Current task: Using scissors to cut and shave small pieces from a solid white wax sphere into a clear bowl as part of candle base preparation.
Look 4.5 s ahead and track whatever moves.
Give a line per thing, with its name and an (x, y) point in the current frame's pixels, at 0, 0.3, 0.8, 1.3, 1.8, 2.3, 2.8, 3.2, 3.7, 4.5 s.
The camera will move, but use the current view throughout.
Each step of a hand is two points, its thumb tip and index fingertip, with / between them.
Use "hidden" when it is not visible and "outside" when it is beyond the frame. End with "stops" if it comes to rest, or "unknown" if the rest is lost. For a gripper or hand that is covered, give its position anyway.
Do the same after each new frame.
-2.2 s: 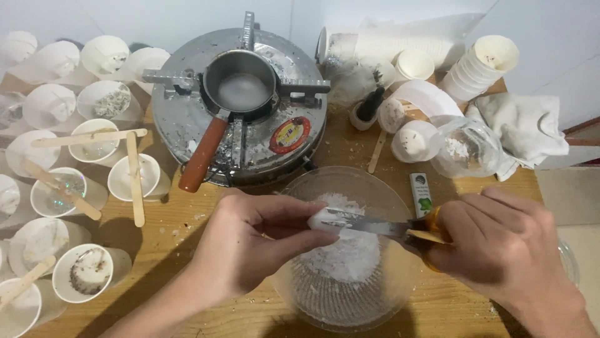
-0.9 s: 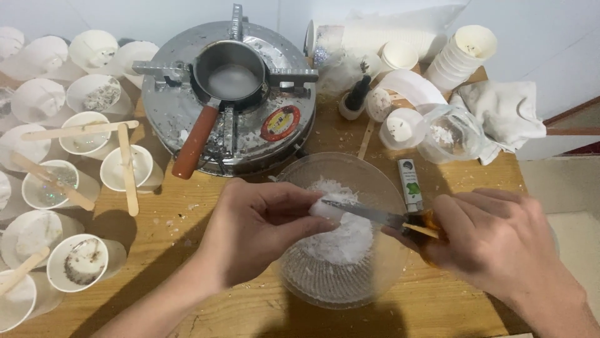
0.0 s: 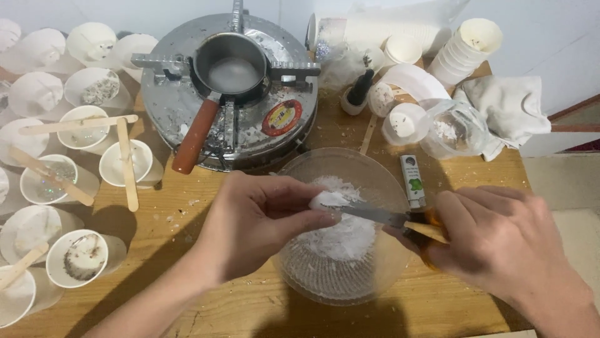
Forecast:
white wax ball: (327, 203) (329, 206) (325, 187) (328, 192) (314, 204) (304, 228) (304, 236) (305, 233) stops
orange-handled scissors: (399, 220) (403, 217) (426, 209) (387, 238) (362, 221) stops
left hand: (330, 222)/(328, 201) (336, 221)/(330, 204) (313, 204)/(315, 182) (318, 211)/(320, 187) (318, 216)/(320, 203) (291, 240)/(287, 239) (292, 249)/(287, 249) (295, 247)/(286, 245) stops
right hand: (429, 218)/(457, 228) (454, 217)/(466, 225) (469, 182)/(497, 221) (435, 247)/(431, 221) (374, 142)/(370, 136) (355, 127)/(369, 138) (357, 119)/(368, 135) (341, 205)/(333, 201) (359, 122)/(353, 136) (343, 133)/(343, 137)

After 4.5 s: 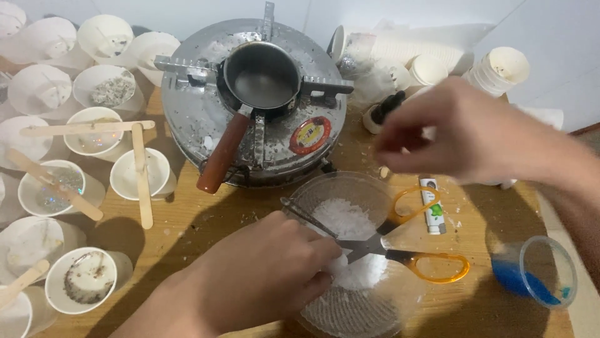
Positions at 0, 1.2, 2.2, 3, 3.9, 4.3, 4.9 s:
white wax ball: (337, 262) (337, 261) (336, 259) (338, 201) (377, 226) (379, 237) (369, 222)
orange-handled scissors: (382, 245) (382, 245) (382, 245) (375, 232) (446, 276) (413, 278) (449, 237)
left hand: (326, 276)/(313, 274) (324, 273)/(307, 278) (322, 271)/(309, 273) (333, 212)/(334, 206) (369, 248)/(375, 211) (372, 260)/(375, 224) (374, 234)/(384, 196)
right hand: (384, 162)/(383, 165) (330, 149)/(355, 154) (366, 218)/(365, 214) (428, 236)/(403, 203) (448, 318)/(478, 307) (402, 324)/(438, 312) (431, 287)/(474, 292)

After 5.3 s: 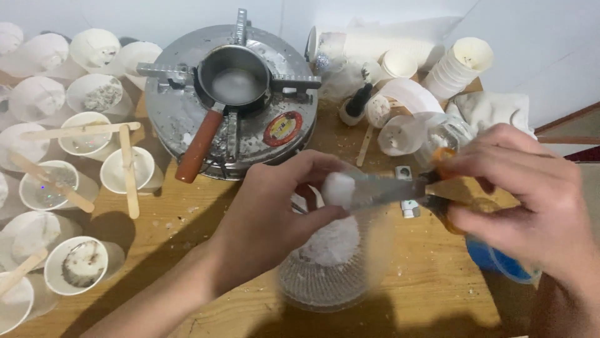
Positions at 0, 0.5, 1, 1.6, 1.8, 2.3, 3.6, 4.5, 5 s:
white wax ball: (338, 190) (315, 189) (324, 196) (321, 198) (321, 197) (321, 194) (318, 197) (316, 199) (316, 202)
orange-handled scissors: (414, 189) (403, 202) (385, 200) (386, 205) (387, 205) (389, 205) (398, 206) (394, 214) (391, 213)
left hand: (348, 214)/(343, 173) (326, 206)/(320, 184) (329, 217)/(332, 169) (329, 217)/(325, 190) (327, 216)/(327, 187) (328, 213)/(330, 183) (327, 205)/(341, 184) (335, 214)/(341, 197) (333, 216)/(334, 196)
right hand: (437, 198)/(441, 168) (423, 198)/(418, 174) (377, 211)/(411, 166) (406, 214)/(417, 191) (403, 213)/(418, 188) (397, 211)/(426, 197) (412, 194)/(437, 182) (399, 211)/(436, 202) (416, 199)/(438, 210)

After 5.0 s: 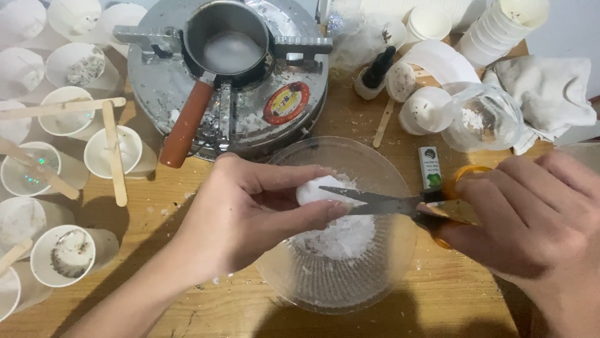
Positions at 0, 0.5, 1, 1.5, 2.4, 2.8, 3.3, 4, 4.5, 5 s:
left hand: (341, 210)/(343, 185) (340, 217)/(342, 179) (341, 218)/(347, 186) (342, 219)/(344, 183) (340, 223)/(339, 181) (340, 223)/(342, 182) (336, 219)/(334, 178) (335, 221)/(335, 179) (335, 224)/(333, 178) (333, 220)/(329, 176)
right hand: (446, 191)/(473, 204) (473, 188)/(478, 206) (456, 186)/(481, 213) (445, 182)/(477, 206) (483, 199)/(493, 229) (407, 202)/(477, 211) (456, 189)/(499, 234) (445, 189)/(482, 219) (424, 192)/(488, 228) (443, 189)/(491, 229)

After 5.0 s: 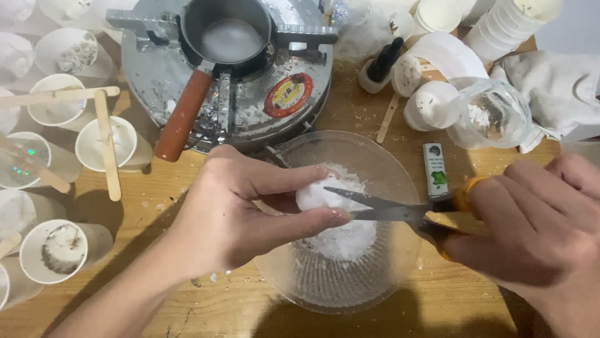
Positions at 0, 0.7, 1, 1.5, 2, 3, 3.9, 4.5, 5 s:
orange-handled scissors: (413, 213) (415, 215) (412, 211) (416, 214) (411, 217) (411, 212) (428, 199) (437, 215) (461, 203)
left hand: (337, 219)/(333, 173) (335, 219)/(336, 178) (334, 223)/(335, 176) (334, 219)/(328, 174) (332, 221)/(332, 174) (335, 221)/(333, 172) (340, 217)/(341, 165) (332, 205)/(325, 172) (336, 208)/(324, 177)
right hand: (452, 187)/(501, 230) (438, 189)/(504, 238) (405, 200)/(483, 216) (417, 210)/(504, 235) (429, 197)/(504, 243) (428, 191)/(492, 225) (423, 196)/(494, 189) (427, 199)/(523, 238) (495, 210)/(528, 210)

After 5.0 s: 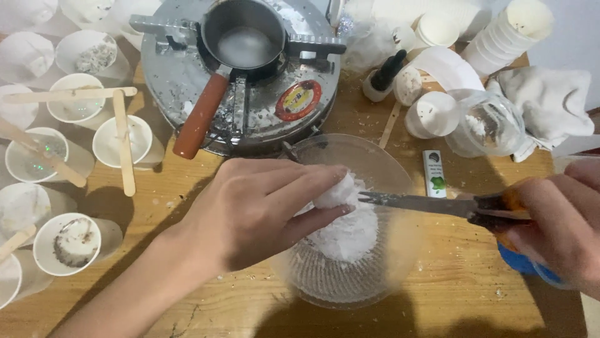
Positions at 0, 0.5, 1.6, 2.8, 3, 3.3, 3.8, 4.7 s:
white wax ball: (334, 192) (344, 193) (353, 187) (345, 192) (339, 183) (340, 172) (329, 177) (324, 174)
orange-handled scissors: (461, 207) (480, 210) (448, 200) (415, 207) (414, 205) (462, 203) (428, 251) (413, 245)
left hand: (348, 207)/(337, 177) (357, 216)/(356, 173) (371, 210)/(364, 180) (363, 215)/(360, 187) (357, 208)/(355, 159) (361, 188)/(360, 161) (343, 175)/(335, 161) (335, 167)/(326, 157)
right hand: (494, 215)/(525, 214) (525, 200)/(569, 221) (413, 213)/(486, 190) (411, 201)/(484, 221) (395, 200)/(476, 214) (424, 225)/(497, 211) (443, 230)/(511, 281) (454, 206)/(495, 268)

